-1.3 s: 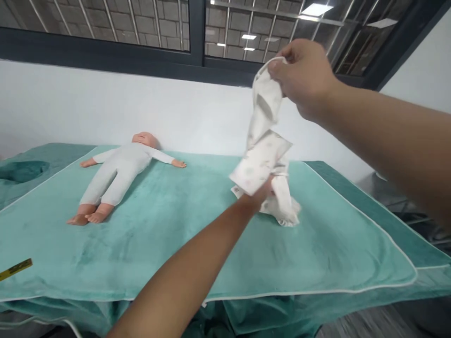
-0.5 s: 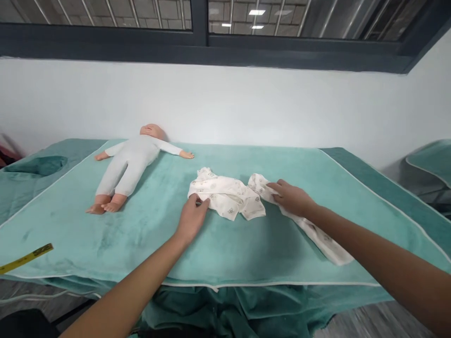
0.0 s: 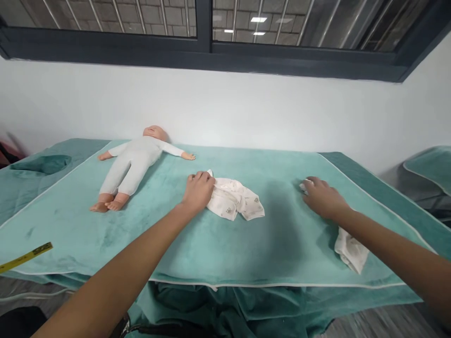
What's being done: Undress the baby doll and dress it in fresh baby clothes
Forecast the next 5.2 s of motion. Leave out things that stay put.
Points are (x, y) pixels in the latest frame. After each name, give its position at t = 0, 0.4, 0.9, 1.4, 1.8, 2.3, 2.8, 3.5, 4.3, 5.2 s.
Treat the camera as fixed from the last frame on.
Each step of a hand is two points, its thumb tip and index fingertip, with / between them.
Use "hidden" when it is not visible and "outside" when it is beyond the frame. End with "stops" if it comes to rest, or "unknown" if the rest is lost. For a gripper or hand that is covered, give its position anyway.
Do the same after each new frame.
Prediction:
white patterned baby shirt: (231, 198) (226, 195) (209, 164) (216, 163) (222, 198) (217, 212) (217, 209) (215, 185) (211, 182) (211, 181)
white patterned baby pants: (342, 235) (339, 211) stops
left hand: (211, 186)/(215, 185) (215, 150)/(218, 150) (162, 139)/(179, 132) (163, 136)/(177, 133) (176, 174)/(180, 177) (208, 190)/(205, 177) (201, 185)/(195, 179) (204, 169)/(199, 157) (169, 180)/(170, 174) (180, 200)/(185, 194)
right hand: (303, 197)/(299, 189) (212, 163)/(212, 151) (243, 138)/(228, 135) (270, 135)/(256, 132) (282, 169)/(272, 172) (229, 190)/(224, 181) (230, 183)/(232, 178) (224, 171)/(227, 158) (213, 186)/(217, 176) (208, 198)/(207, 190)

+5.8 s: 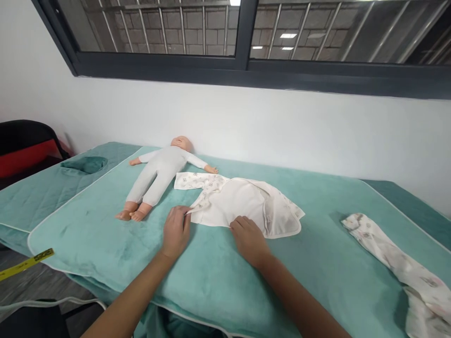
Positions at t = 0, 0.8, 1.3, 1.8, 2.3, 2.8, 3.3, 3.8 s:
white patterned baby shirt: (236, 205) (233, 205) (232, 206) (226, 206) (230, 205) (236, 206) (237, 206) (237, 211)
left hand: (190, 214)/(193, 213) (199, 223)/(202, 216) (189, 223)/(197, 219) (193, 218)/(193, 226) (187, 224)/(199, 219) (208, 231)/(215, 228) (201, 229)/(213, 226) (203, 231)/(207, 235)
right hand: (233, 230)/(232, 236) (231, 186)/(233, 183) (228, 192)/(228, 187) (211, 174)/(212, 174) (258, 212)/(255, 204) (272, 233)/(266, 234) (274, 237)/(267, 235) (276, 245)/(273, 247)

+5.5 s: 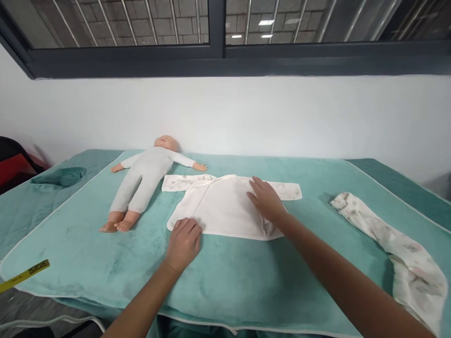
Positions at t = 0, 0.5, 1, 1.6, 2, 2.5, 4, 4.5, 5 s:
baby doll: (152, 165) (152, 165) (152, 165) (152, 165) (152, 165) (152, 165) (151, 168) (154, 163) (179, 155)
left hand: (194, 232)/(199, 238) (193, 232)/(199, 238) (194, 232)/(199, 238) (193, 231)/(200, 231) (195, 230)/(203, 225) (199, 229)/(206, 223) (135, 172)/(142, 179) (138, 157)/(152, 164) (160, 150)/(176, 156)
right hand: (250, 193)/(251, 183) (260, 189)/(263, 188) (273, 192)/(273, 189) (201, 186)/(207, 177) (200, 178)/(207, 170) (205, 183)/(208, 172) (156, 153)/(172, 151) unknown

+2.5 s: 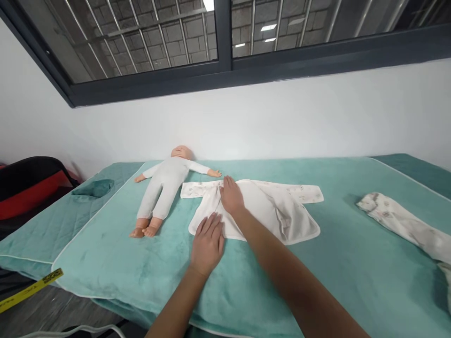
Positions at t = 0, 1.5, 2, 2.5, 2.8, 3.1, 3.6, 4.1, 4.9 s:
white patterned baby shirt: (250, 210) (250, 210) (250, 210) (250, 210) (250, 210) (250, 210) (250, 210) (230, 222) (224, 217)
baby doll: (170, 174) (169, 176) (171, 171) (193, 162) (247, 186) (250, 190) (250, 192) (254, 196) (256, 193)
left hand: (219, 234)/(225, 228) (158, 181)/(163, 187) (159, 167)/(170, 172) (179, 160)/(193, 165) (234, 184)/(243, 188) (238, 190)/(244, 194) (227, 203)/(232, 201) (212, 192)/(211, 189) (215, 188)/(213, 185)
right hand: (221, 188)/(223, 178) (174, 162)/(188, 159) unknown

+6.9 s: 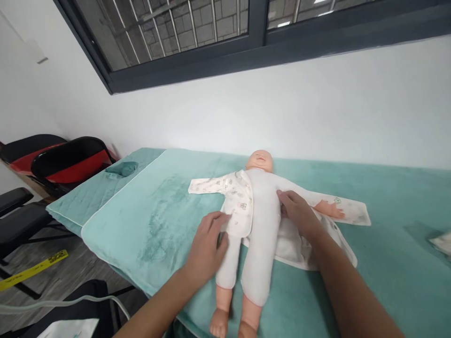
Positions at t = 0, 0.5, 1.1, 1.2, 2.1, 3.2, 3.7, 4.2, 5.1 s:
white patterned baby shirt: (250, 208) (248, 209) (244, 209) (245, 207) (247, 205) (274, 225) (281, 223) (274, 213) (261, 195)
baby doll: (255, 207) (256, 206) (256, 205) (257, 206) (256, 206) (251, 203) (244, 202) (243, 201) (248, 208)
left hand: (228, 236)/(237, 220) (220, 241)/(227, 241) (251, 168)/(254, 165) (257, 168)/(261, 165) (219, 235)/(223, 229) (308, 205)/(315, 201) (288, 185)/(294, 190) (303, 196)/(298, 186) (257, 167)/(257, 167)
right hand: (277, 192)/(278, 202) (278, 193)/(280, 205) (279, 193)/(281, 205) (279, 193)/(282, 205) (278, 194)/(281, 206) (347, 199)/(339, 197) (320, 191)/(324, 202) unknown

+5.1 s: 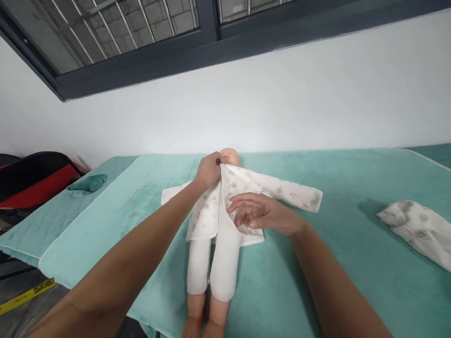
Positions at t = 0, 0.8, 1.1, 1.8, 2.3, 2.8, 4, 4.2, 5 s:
white patterned baby shirt: (229, 195) (224, 203) (225, 202) (225, 202) (225, 203) (225, 202) (219, 204) stops
white patterned baby pants: (421, 231) (421, 231) (421, 231) (421, 231) (421, 231) (421, 231) outside outside outside
left hand: (224, 167)/(225, 167) (225, 176)/(225, 171) (221, 173)/(221, 169) (223, 176)/(222, 171) (220, 194)/(220, 186) (219, 200)/(217, 192) (189, 236)/(195, 222) (187, 242)/(193, 228) (197, 250)/(197, 220)
right hand: (248, 225)/(231, 201) (243, 231)/(252, 236) (245, 222)/(259, 229) (244, 230)/(252, 234) (244, 234)/(254, 238) (244, 223)/(255, 232) (411, 262)/(400, 236) (419, 247)/(394, 232) (228, 228)/(253, 235)

